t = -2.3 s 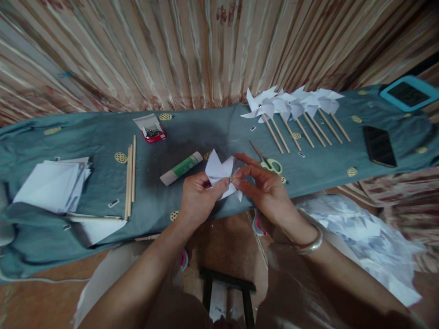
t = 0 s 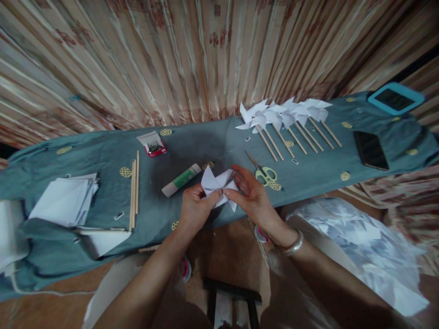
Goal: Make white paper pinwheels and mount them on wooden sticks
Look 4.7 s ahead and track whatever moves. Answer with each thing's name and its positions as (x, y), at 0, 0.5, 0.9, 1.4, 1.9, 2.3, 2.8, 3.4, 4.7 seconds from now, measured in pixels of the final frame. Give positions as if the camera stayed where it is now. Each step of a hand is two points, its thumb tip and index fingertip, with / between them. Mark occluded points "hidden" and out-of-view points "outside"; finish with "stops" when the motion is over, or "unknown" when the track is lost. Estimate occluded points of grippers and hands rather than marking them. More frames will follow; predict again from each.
white paper pinwheel: (220, 187) (220, 186) (219, 183) (219, 179) stops
left hand: (223, 191)/(221, 186) (223, 189)/(219, 185) (221, 185)/(219, 182) (221, 180)/(218, 175) (218, 180)/(216, 178) (218, 181)/(216, 178) (217, 180)/(216, 180) (217, 180)/(216, 181) (217, 179)/(215, 184)
right hand: (223, 191)/(229, 168) (222, 186)/(229, 166) (220, 182)/(230, 162) (220, 176)/(229, 160) stops

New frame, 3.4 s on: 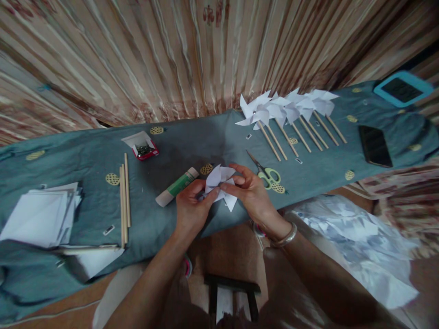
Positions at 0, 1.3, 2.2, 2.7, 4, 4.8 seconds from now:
left hand: (218, 188)/(216, 189) (218, 187)/(216, 193) (224, 188)/(217, 182) (223, 192)/(217, 185) (225, 192)/(218, 184) (229, 196)/(220, 184)
right hand: (219, 185)/(228, 167) (220, 185)/(227, 170) (222, 186)/(225, 169) (220, 191)/(222, 178) (223, 193)/(227, 172) (224, 194)/(227, 180)

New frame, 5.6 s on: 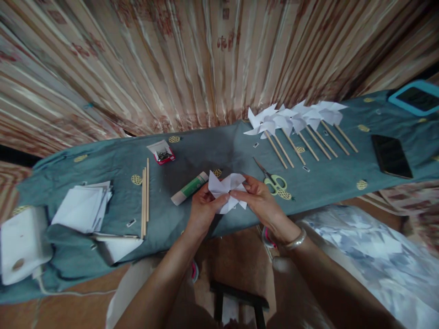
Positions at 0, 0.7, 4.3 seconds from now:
white paper pinwheel: (228, 192) (242, 186) (257, 209)
wooden stick: (143, 205) (143, 205) (232, 240)
left hand: (234, 196)/(225, 185) (138, 183)/(140, 181) (253, 226)/(243, 226)
right hand: (229, 193)/(232, 180) (246, 187)/(248, 172) (268, 211)/(268, 199)

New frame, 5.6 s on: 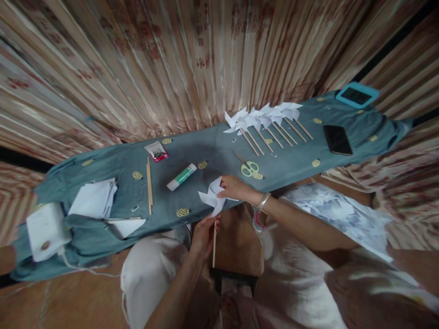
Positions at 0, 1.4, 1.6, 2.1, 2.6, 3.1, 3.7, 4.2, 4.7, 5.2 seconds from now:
white paper pinwheel: hidden (217, 196) (216, 195) (216, 195) (217, 195) (216, 195) (216, 196) (213, 196) (202, 186) (207, 150)
wooden stick: (215, 239) (223, 237) (224, 236) (222, 237) (226, 235) (230, 234) (219, 240) (219, 239) (212, 229) (216, 187)
small metal thumbtack: hidden hidden hidden hidden hidden hidden hidden hidden (202, 186) (207, 150)
left hand: (221, 215)/(219, 215) (224, 215)/(220, 215) (225, 214)/(221, 213) (224, 214)/(219, 216) (225, 213)/(221, 213) (226, 211)/(223, 212) (220, 214)/(217, 213) (220, 215)/(216, 216) (212, 205)/(208, 205) (214, 170)/(212, 169)

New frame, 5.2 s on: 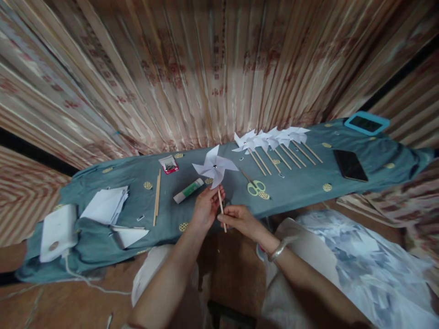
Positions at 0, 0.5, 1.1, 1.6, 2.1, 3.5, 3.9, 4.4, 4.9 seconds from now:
white paper pinwheel: (215, 166) (219, 160) (232, 165) stops
wooden stick: (221, 203) (224, 195) (231, 199) stops
small metal thumbtack: (215, 166) (219, 160) (233, 165) stops
left hand: (220, 185)/(219, 185) (226, 189)/(224, 189) (236, 194)/(232, 194) stops
right hand: (215, 219)/(221, 223) (218, 206)/(224, 212) (247, 168)/(246, 172) (241, 173)/(241, 179) (235, 178)/(236, 185) (248, 169)/(249, 174) (240, 174)/(240, 180) (231, 179)/(235, 187) (256, 166)/(256, 174)

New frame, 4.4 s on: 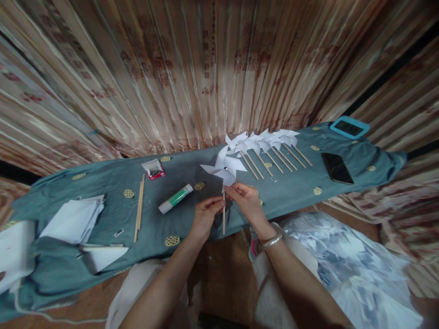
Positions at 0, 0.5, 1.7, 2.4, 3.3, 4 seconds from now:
right hand: (224, 187)/(228, 195) (250, 172)/(249, 181) (243, 176)/(247, 186) (232, 184)/(235, 192) (238, 179)/(239, 192) (247, 174)/(248, 179)

